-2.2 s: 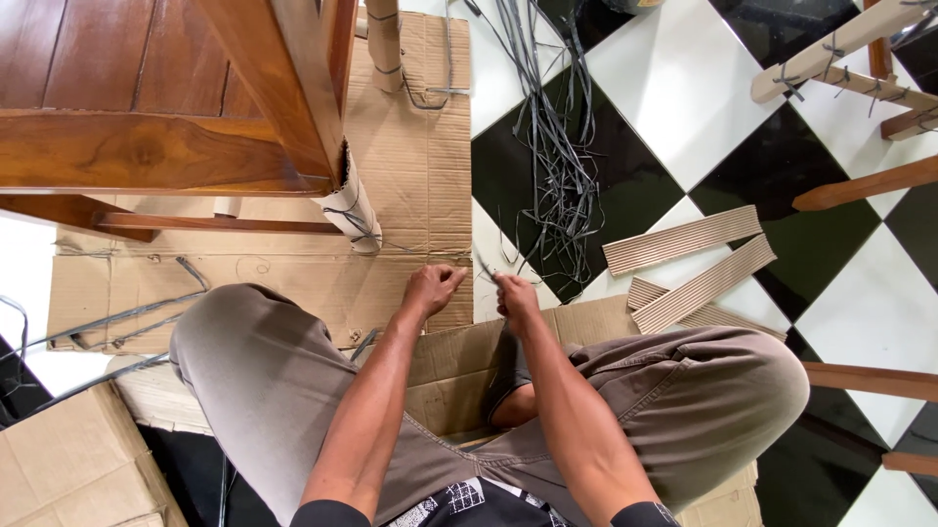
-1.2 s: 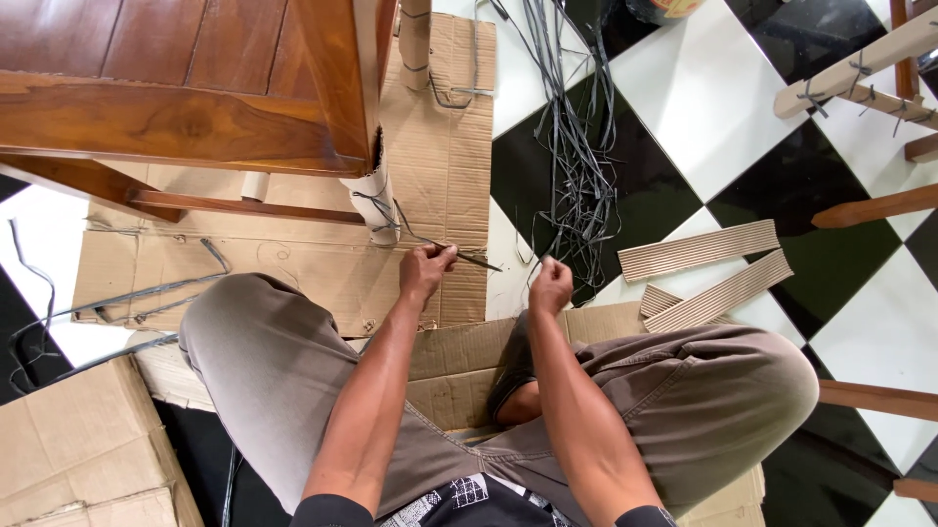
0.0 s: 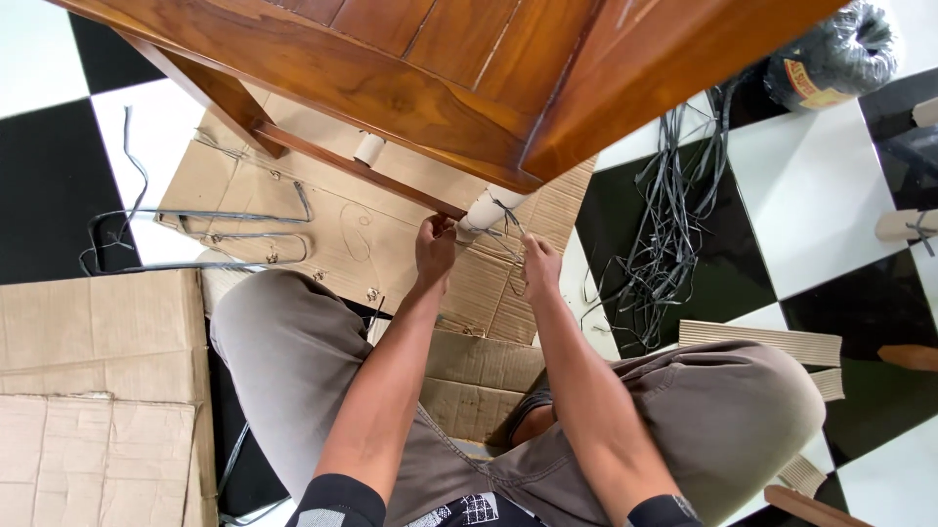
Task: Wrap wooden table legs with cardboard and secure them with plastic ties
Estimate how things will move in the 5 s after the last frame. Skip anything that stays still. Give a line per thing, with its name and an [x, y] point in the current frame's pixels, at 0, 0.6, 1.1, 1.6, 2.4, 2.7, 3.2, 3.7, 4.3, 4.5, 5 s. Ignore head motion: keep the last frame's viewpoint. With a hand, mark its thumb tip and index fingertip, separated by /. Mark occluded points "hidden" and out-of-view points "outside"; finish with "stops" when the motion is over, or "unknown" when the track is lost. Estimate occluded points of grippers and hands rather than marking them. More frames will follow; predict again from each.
dark grey plastic tie strip: [485, 237] [461, 240] [450, 233] [453, 240] [465, 228] [465, 236] [467, 243] [462, 247] stops
left hand: [455, 227]/[451, 217] [449, 251]/[435, 207] [438, 241]/[436, 208] [442, 235]/[442, 233] [442, 253]/[444, 251] [455, 256]/[447, 237] [464, 260]/[455, 258] [465, 268]/[460, 265] [451, 281]/[461, 272] [452, 278]/[456, 269] [453, 267]/[453, 267]
right hand: [526, 236]/[526, 244] [511, 216]/[499, 216] [479, 238]/[480, 217] [491, 217]/[472, 219] [485, 258]/[483, 259] [476, 273]/[474, 269] [469, 286]/[463, 285] [464, 291]/[461, 287] [465, 259]/[462, 251] [466, 261]/[459, 255] [464, 266]/[457, 259]

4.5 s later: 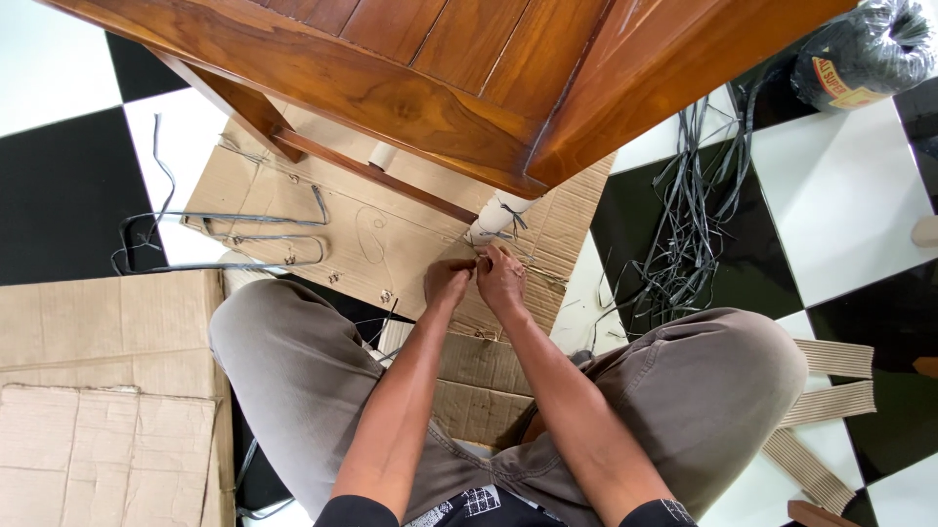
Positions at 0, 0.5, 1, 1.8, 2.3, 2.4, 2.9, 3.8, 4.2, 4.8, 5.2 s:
left hand: [467, 276]/[472, 267] [468, 265]/[469, 265] [471, 251]/[466, 257] [474, 263]/[476, 251] [469, 255]/[464, 252] [462, 252]/[461, 250] [457, 251]/[457, 251] [489, 266]/[489, 262] [485, 267]/[488, 266] [481, 270]/[489, 268] [477, 252]/[477, 244]
right hand: [482, 260]/[475, 253] [480, 264]/[474, 257] [477, 260]/[477, 258] [482, 264]/[479, 257] [499, 255]/[498, 251] [503, 250]/[505, 248] [510, 241]/[516, 249] [481, 275]/[479, 273] [488, 253]/[493, 246] stops

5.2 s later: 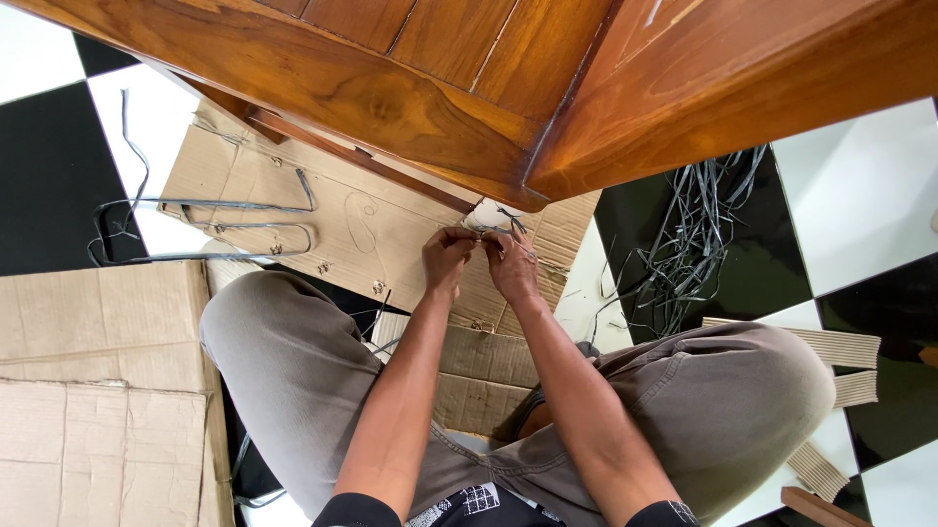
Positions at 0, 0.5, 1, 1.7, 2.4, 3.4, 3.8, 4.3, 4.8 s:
right hand: [484, 244]/[484, 239] [488, 243]/[483, 235] [488, 240]/[488, 236] [488, 246]/[482, 238] [488, 250]/[482, 244] [495, 242]/[500, 242] [500, 243]/[503, 244] [499, 246]/[503, 248] [489, 250]/[492, 255]

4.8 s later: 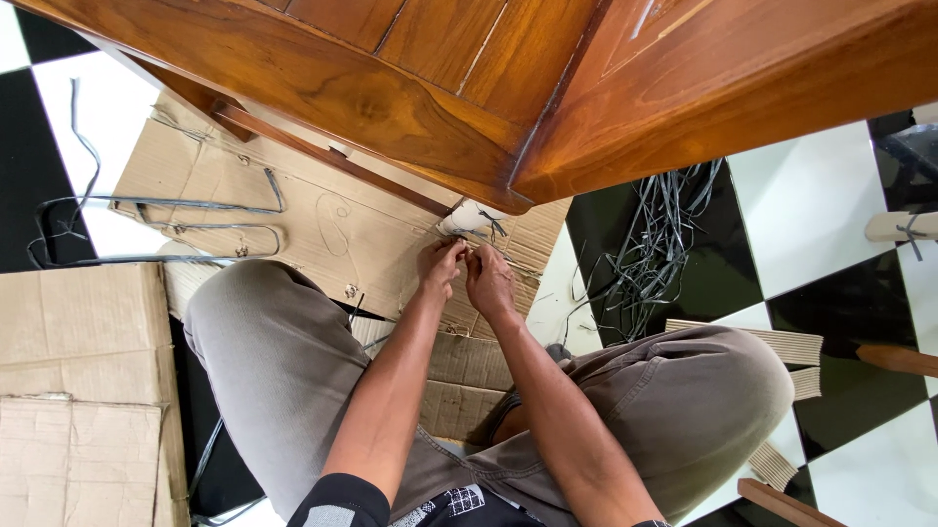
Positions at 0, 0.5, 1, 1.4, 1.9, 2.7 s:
dark grey plastic tie strip: [465, 242] [462, 242] [459, 235] [461, 225] [446, 230] [446, 230]
left hand: [463, 243]/[460, 244] [461, 242]/[461, 243] [451, 233]/[451, 236] [423, 202]/[427, 200] [324, 149]/[330, 142] [98, 20]/[75, 0]
right hand: [469, 255]/[472, 259] [464, 259]/[469, 266] [474, 256]/[475, 255] [517, 205]/[514, 205] [516, 193]/[536, 151] [530, 64]/[582, 23]

